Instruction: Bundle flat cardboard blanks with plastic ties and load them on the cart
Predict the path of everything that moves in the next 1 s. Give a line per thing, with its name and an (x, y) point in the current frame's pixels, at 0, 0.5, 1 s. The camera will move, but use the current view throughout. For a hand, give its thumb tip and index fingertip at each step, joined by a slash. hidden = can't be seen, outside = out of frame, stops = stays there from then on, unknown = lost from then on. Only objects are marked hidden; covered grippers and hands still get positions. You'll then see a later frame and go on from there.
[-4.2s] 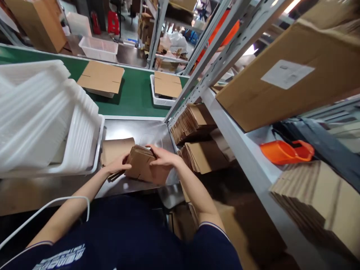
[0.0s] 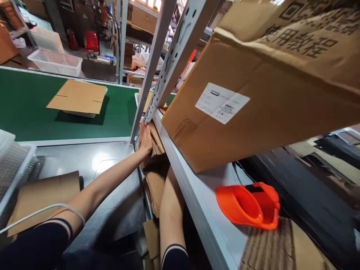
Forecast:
left hand: (144, 127)/(140, 121) (137, 138)/(134, 134) (110, 213)/(113, 210)

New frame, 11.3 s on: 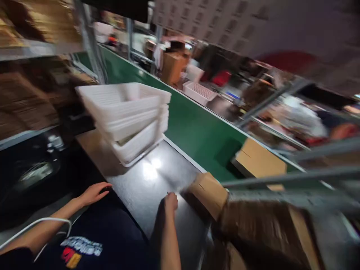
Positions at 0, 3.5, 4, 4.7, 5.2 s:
tied bundle of cardboard blanks: hidden outside outside outside (136, 195)
right hand: (166, 193)/(166, 195) outside outside outside (148, 189)/(148, 191)

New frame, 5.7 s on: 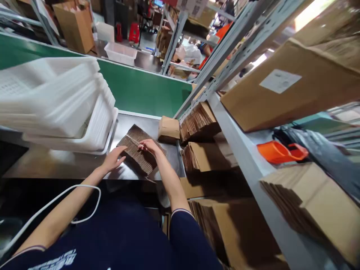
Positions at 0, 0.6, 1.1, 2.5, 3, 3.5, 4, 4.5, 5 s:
tied bundle of cardboard blanks: (139, 151) (141, 153) (142, 153) (142, 158) (141, 157) (141, 157) (141, 156) stops
left hand: (126, 156)/(128, 149) (140, 151)/(139, 152) (144, 152)/(145, 151) (153, 156)/(146, 155) (150, 157)/(144, 156) (147, 157)/(146, 157) (138, 156)/(136, 158) (142, 154)/(141, 156) (144, 153)/(143, 154)
right hand: (140, 146)/(138, 145) (153, 155)/(151, 154) (152, 155)/(149, 155) (153, 161)/(150, 153) (152, 159)/(150, 153) unknown

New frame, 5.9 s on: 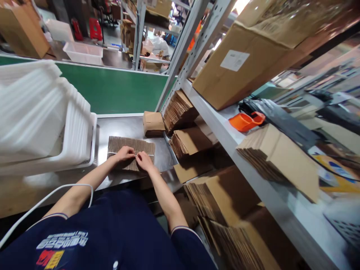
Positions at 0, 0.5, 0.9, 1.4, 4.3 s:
tied bundle of cardboard blanks: (131, 154) (131, 153) (131, 154) (130, 154) (120, 183)
right hand: (136, 157)/(137, 159) (135, 157)/(134, 157) (133, 156)/(134, 155) (137, 156)/(135, 157) (115, 215)/(116, 202)

